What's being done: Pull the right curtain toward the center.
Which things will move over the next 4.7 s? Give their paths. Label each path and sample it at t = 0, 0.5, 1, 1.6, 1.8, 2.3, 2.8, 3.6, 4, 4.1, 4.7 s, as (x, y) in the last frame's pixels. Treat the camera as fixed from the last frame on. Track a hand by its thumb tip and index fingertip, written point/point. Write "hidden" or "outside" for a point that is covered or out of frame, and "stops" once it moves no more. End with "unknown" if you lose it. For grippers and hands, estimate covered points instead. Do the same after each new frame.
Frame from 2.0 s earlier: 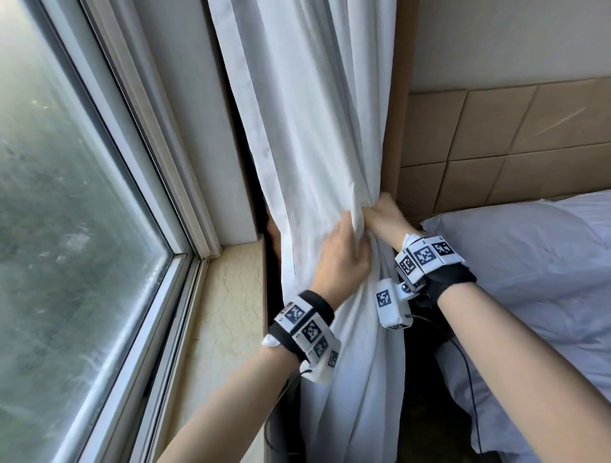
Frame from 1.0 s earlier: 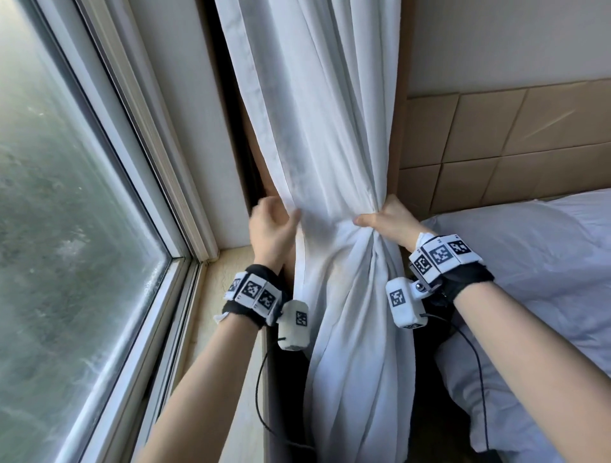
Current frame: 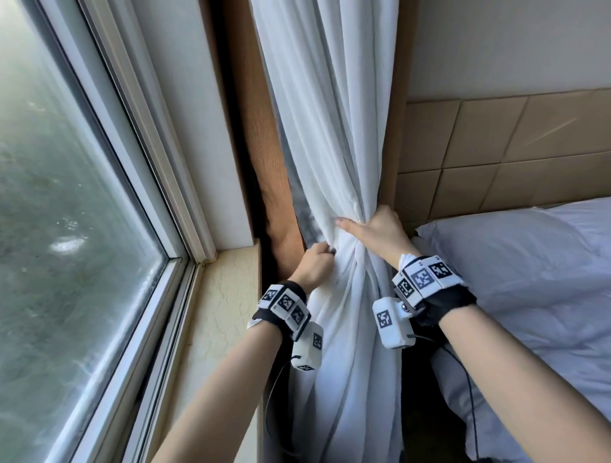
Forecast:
white sheer curtain: (344, 200) (340, 198) (325, 196) (332, 191) (342, 184) (331, 190) (344, 183) (328, 158) (328, 163) (328, 160) (313, 129)
brown curtain: (275, 191) (275, 191) (275, 191) (286, 200) (297, 203) (297, 218) (311, 219) (306, 212) (302, 219) (305, 221) (378, 141)
left hand: (328, 257)/(329, 262) (318, 219)/(309, 218) (274, 257)/(278, 249) (335, 250)/(321, 232) (358, 265)/(347, 242) (371, 270)/(351, 262) (351, 293)/(345, 285) (319, 332)/(319, 333) (325, 366)/(313, 357) (340, 372)/(317, 364) (358, 192)/(303, 140)
right hand: (335, 218)/(347, 219) (341, 221)/(351, 220) (339, 208)/(351, 206) (348, 232)/(350, 212) (346, 223)/(356, 209) (318, 246)/(330, 223) (345, 234)/(346, 219) (334, 229)/(334, 206) (330, 238)/(331, 219) (331, 237)/(331, 218) (329, 233)/(328, 226)

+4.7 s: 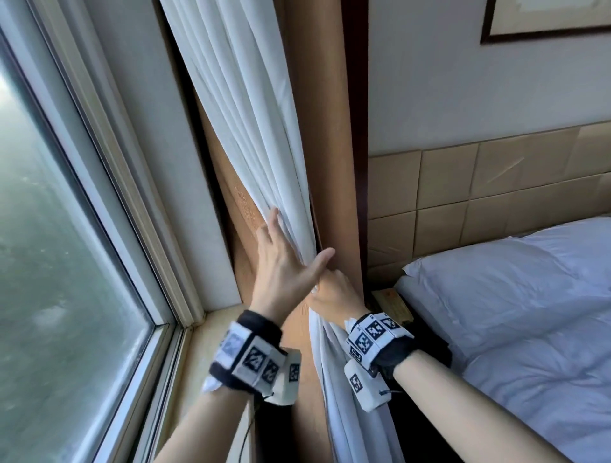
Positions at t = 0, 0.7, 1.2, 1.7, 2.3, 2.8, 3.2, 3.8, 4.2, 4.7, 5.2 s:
white sheer curtain: (284, 196) (255, 209) (265, 209) (258, 197) (258, 201) (248, 205) (245, 205) (250, 205) (263, 203) (255, 207) (253, 209)
brown curtain: (332, 210) (320, 204) (328, 212) (329, 206) (329, 212) (317, 218) (315, 218) (316, 212) (322, 216) (314, 217) (311, 221)
left hand: (328, 249)/(275, 207) (281, 281)/(296, 235) (333, 254)/(314, 268) (318, 253)/(308, 267) (298, 269)/(293, 277) (293, 273)/(283, 273) (282, 279)/(278, 277) (284, 281)/(287, 274) (312, 268)/(303, 278) (288, 272)/(291, 267) (283, 274)/(285, 271)
right hand: (308, 286)/(308, 279) (315, 292)/(300, 272) (324, 310)/(315, 308) (330, 322)/(324, 327) (330, 329)/(331, 319) (352, 331)/(331, 325) (323, 312)/(330, 306) (343, 266)/(352, 258) (317, 286)/(307, 273) (354, 270)/(348, 246) (341, 258)/(347, 261)

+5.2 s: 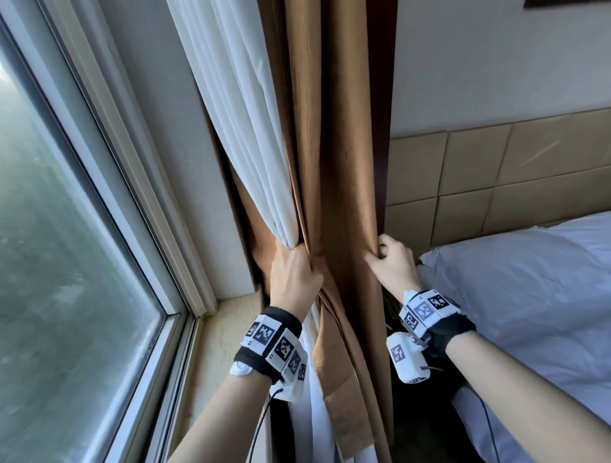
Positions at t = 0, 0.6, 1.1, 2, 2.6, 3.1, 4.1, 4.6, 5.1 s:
white sheer curtain: (272, 196) (274, 193) (267, 198) (271, 195) (263, 196) (253, 187) (287, 189) (252, 191) (247, 187)
brown curtain: (336, 210) (328, 210) (324, 224) (323, 216) (316, 221) (314, 209) (341, 213) (316, 210) (308, 202)
left hand: (305, 268)/(306, 265) (325, 258)/(312, 270) (305, 265)/(303, 262) (316, 260)/(307, 264) (300, 256)/(292, 255) (297, 262)/(294, 262) (352, 239)/(321, 252) (310, 251)/(290, 253) (305, 247)/(289, 250)
right hand: (367, 252)/(373, 255) (332, 282)/(323, 270) (365, 255)/(355, 238) (335, 284)/(338, 263) (328, 289)/(317, 294) (336, 262)/(317, 258) (352, 282)/(340, 282) (329, 294)/(316, 293) (340, 228)/(340, 218)

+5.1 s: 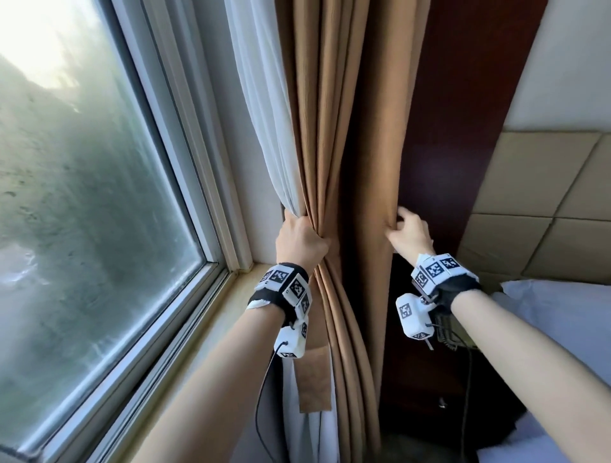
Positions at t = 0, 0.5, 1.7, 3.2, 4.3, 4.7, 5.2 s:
white sheer curtain: (283, 162) (286, 168) (271, 167) (237, 163) (257, 164) (253, 172) (237, 167)
brown curtain: (348, 191) (353, 196) (338, 199) (315, 192) (325, 195) (325, 198) (313, 187)
left hand: (327, 238)/(310, 237) (338, 238)/(323, 232) (311, 237)/(305, 231) (281, 233)/(273, 224) (322, 249)/(316, 222) (293, 237)/(287, 225) (277, 230)/(274, 215)
right hand: (380, 227)/(386, 216) (369, 259)/(379, 265) (382, 221)/(385, 209) (357, 231)/(374, 196) (313, 281)/(316, 272) (313, 273)/(303, 264) (364, 204)/(387, 179)

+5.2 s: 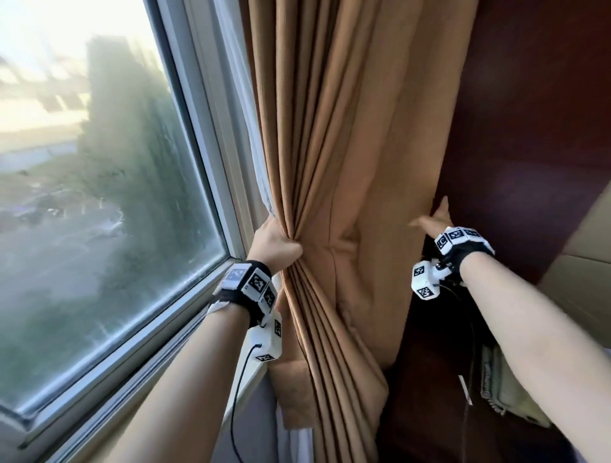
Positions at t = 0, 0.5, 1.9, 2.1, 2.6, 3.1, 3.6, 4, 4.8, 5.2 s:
white sheer curtain: (260, 167) (262, 171) (264, 170) (260, 171) (257, 166) (268, 163) (294, 163) (282, 168) (264, 166) (279, 166)
brown curtain: (344, 200) (347, 207) (345, 218) (335, 210) (328, 198) (358, 209) (356, 204) (342, 205) (326, 198) (363, 215)
left hand: (293, 244)/(294, 226) (298, 245)/(296, 227) (296, 256)/(296, 233) (289, 248)/(287, 227) (287, 246)/(286, 219) (296, 244)/(298, 227) (352, 272)/(342, 235) (314, 256)/(310, 250) (300, 247)/(299, 233) (319, 249)/(310, 241)
right hand: (410, 224)/(447, 198) (412, 223)/(423, 216) (381, 267)/(380, 259) (401, 216)/(438, 206) (385, 181)/(388, 174) (445, 226)/(446, 228) (339, 286)/(355, 272) (325, 314)/(319, 268) (376, 222)/(369, 219) (438, 240)/(426, 242)

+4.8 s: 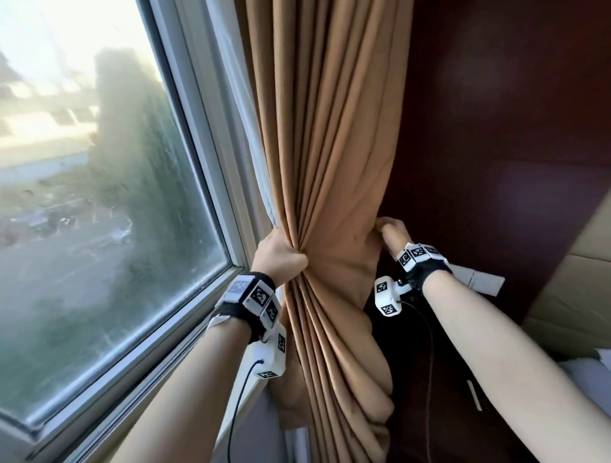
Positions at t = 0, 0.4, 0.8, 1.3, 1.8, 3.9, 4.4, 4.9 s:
white sheer curtain: (262, 177) (276, 176) (295, 183) (292, 183) (303, 169) hidden (308, 153) (301, 160)
brown curtain: (325, 205) (361, 222) (360, 224) (342, 223) (350, 217) hidden (362, 191) (358, 203)
brown fabric tieback strap: (291, 391) (291, 391) (291, 391) (291, 391) (296, 391) hidden hidden (354, 292)
left hand: (299, 256)/(298, 242) (317, 258)/(309, 249) (341, 273)/(331, 267) (329, 265)/(324, 253) (334, 260)/(334, 249) unknown
right hand: (377, 228)/(369, 225) (438, 246)/(426, 248) (351, 315)/(371, 276) (340, 325)/(334, 291) (310, 341)/(318, 331) unknown

